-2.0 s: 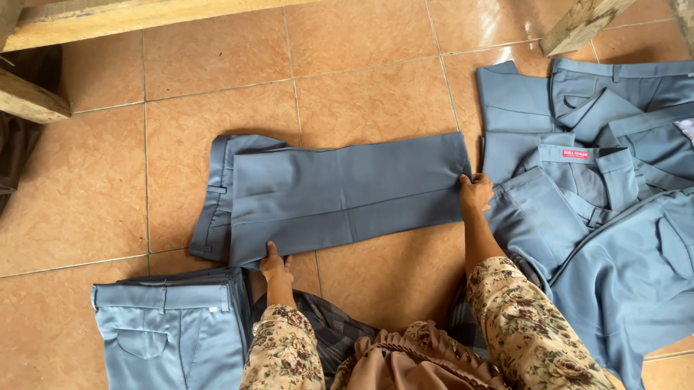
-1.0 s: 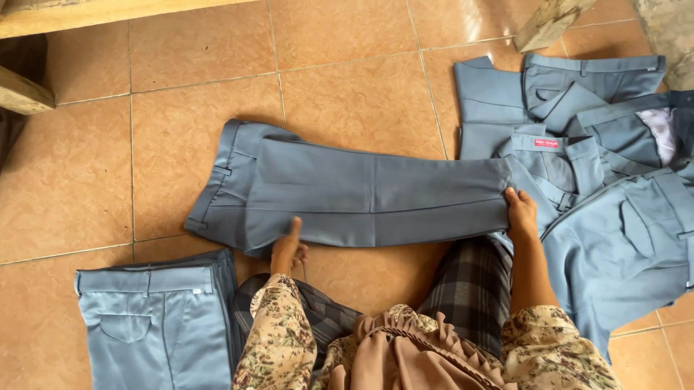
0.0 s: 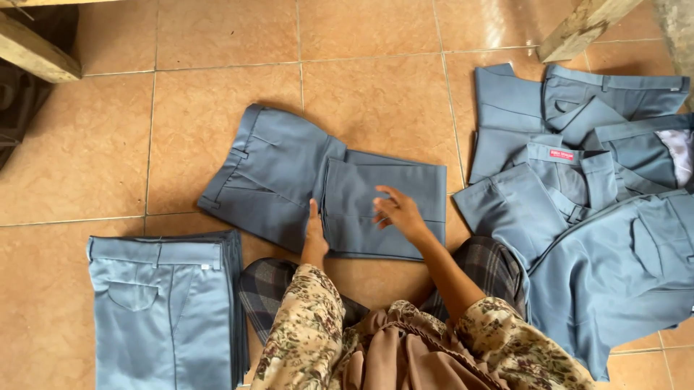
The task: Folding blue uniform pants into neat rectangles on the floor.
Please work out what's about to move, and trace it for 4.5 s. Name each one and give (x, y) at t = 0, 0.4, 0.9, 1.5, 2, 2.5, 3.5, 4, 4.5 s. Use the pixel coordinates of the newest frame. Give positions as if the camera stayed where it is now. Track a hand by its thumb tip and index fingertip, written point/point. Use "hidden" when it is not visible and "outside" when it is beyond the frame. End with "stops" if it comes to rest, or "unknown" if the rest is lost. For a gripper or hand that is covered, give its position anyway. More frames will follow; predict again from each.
blue uniform pants: (331, 195) (325, 196) (370, 204) (351, 205) (355, 201) (363, 197) (308, 218) (361, 199) (355, 204)
left hand: (308, 194)/(322, 209) (323, 219)/(314, 194) (380, 251)/(384, 227) (389, 275)/(383, 279) (297, 216)/(290, 210) (305, 226)/(300, 225) (310, 210)/(301, 201) (368, 251)/(371, 275) (359, 253)/(343, 252)
right hand: (376, 200)/(378, 188) (426, 219)/(442, 210) (474, 211)/(477, 190) (328, 204)/(339, 180) (385, 249)/(377, 223) (382, 238)/(391, 208) (357, 258)/(360, 261) (390, 245)/(394, 246) (386, 223)/(392, 228)

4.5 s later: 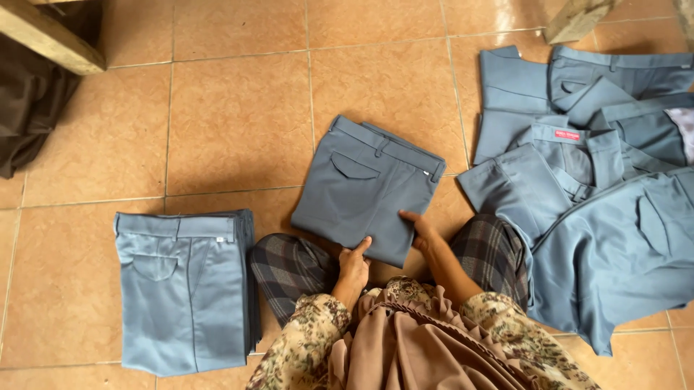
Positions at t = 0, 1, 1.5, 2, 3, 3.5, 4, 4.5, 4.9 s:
blue uniform pants: (369, 190) (206, 198) (170, 293) (170, 290) (176, 294) (182, 282) stops
left hand: (371, 237)/(357, 236) (172, 294)/(148, 285) (175, 373)/(153, 381) (139, 385)/(162, 371) (161, 370)/(160, 381) (176, 307)/(135, 315) (262, 217)/(229, 207) (335, 188)/(315, 173) (427, 188)/(415, 168)
right hand: (399, 208)/(406, 215) (208, 126)/(219, 116) (188, 255)/(207, 223) (188, 248)/(187, 216) (201, 234)/(207, 226) (188, 270)/(166, 251) (276, 198)/(268, 173) (358, 176)/(362, 151) (448, 185)/(464, 163)

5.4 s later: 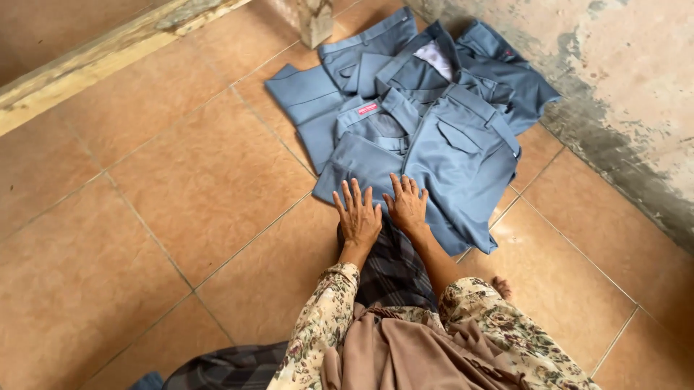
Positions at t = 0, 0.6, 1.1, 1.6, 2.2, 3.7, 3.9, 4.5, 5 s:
blue uniform pants: (461, 163) (446, 179) (382, 187) (380, 186) (296, 221) (209, 249) (197, 263) (221, 272) (229, 279)
left hand: (379, 206)/(368, 187) (384, 167)/(374, 170) (319, 202)/(298, 197) (339, 154)/(340, 178) (195, 222)/(207, 232) (161, 268)/(187, 265) (107, 313)/(130, 293) (146, 368)/(174, 357) (207, 305)/(191, 301)
right hand: (383, 195)/(393, 174) (412, 193)/(401, 172) (423, 165)/(439, 157) (347, 186)/(340, 175) (362, 194)/(365, 189) (312, 223)/(311, 223) (319, 195)/(316, 197) (340, 229)/(325, 231) (317, 235)/(329, 225)

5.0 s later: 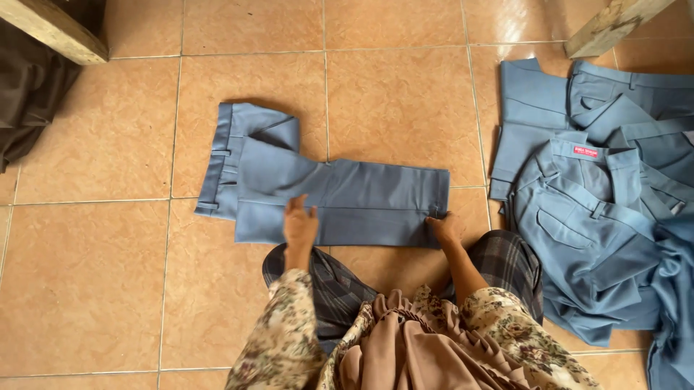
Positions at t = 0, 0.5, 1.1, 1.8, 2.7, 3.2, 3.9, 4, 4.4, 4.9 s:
blue uniform pants: (320, 195) (358, 192) (359, 191) (345, 194) (394, 205) (384, 210) (387, 206) (373, 209) (324, 202) (370, 194)
left hand: (313, 208)/(306, 195) (384, 218)/(379, 203) (443, 221)/(445, 220) (340, 219)/(337, 217) (426, 282)/(434, 263) (387, 279)/(387, 276) (363, 234)/(337, 234) (354, 229)/(343, 231) (339, 196)/(325, 189) (375, 240)/(376, 257)
right hand: (427, 219)/(441, 218) (518, 199)/(524, 188) (480, 184)/(496, 163) (451, 224)/(478, 210) (429, 186)/(449, 171) (378, 249)/(385, 222) (391, 272)/(395, 225) (394, 269)/(394, 224) (381, 255)/(378, 246) (402, 248)/(397, 245)

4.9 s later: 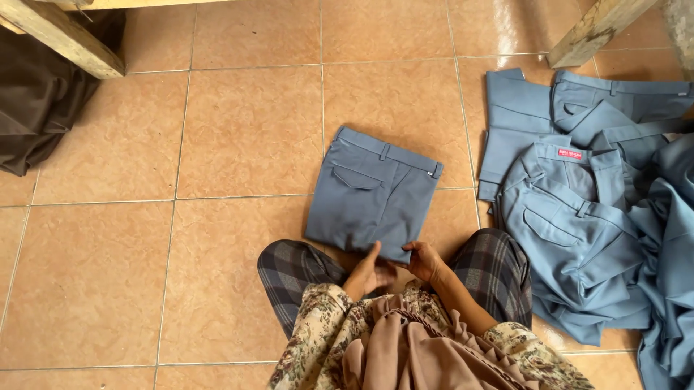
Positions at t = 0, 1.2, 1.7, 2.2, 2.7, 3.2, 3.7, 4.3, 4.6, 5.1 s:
blue uniform pants: (374, 195) (169, 247) (204, 294) (189, 294) stops
left hand: (378, 238)/(380, 256) (131, 304)/(116, 300) (202, 352)/(187, 360) (161, 309)/(117, 314) (219, 238)/(186, 231) (293, 195)/(268, 178) (374, 184)/(359, 162) (512, 208)/(511, 181) (569, 225)/(570, 203) (597, 195)/(585, 174)
right hand: (405, 246)/(401, 243) (211, 173)/(220, 155) (246, 251)/(256, 228) (191, 273)/(176, 246) (232, 231)/(225, 203) (312, 189)/(318, 161) (395, 179)/(413, 157) (526, 196)/(554, 183) (657, 206)/outside (627, 206)/(622, 196)

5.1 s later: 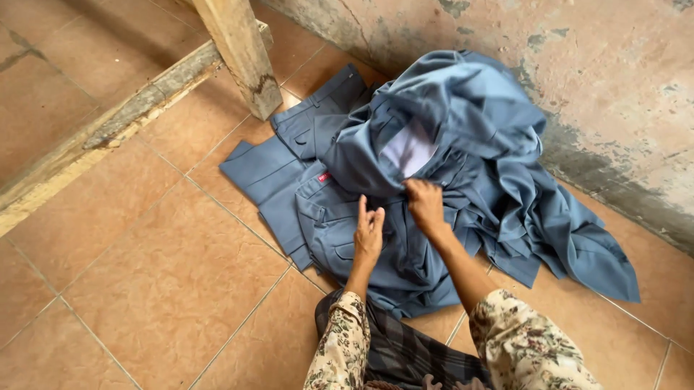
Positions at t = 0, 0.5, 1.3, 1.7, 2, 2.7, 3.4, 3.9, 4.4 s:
blue uniform pants: (445, 141) (452, 225) (401, 215) (360, 204) (383, 227) (342, 273) (297, 304) (282, 323) (269, 332)
left hand: (381, 211)/(363, 198) (316, 260)/(314, 251) (347, 271)/(321, 244) (309, 279)/(313, 269) (278, 302)/(300, 299) (208, 383)/(223, 377) outside outside outside
right hand: (410, 187)/(401, 183) (359, 286)/(348, 272) (410, 179)/(400, 167) (338, 133)/(318, 111) (322, 268)/(311, 239) (267, 274)/(273, 265) (193, 356)/(208, 337) outside outside

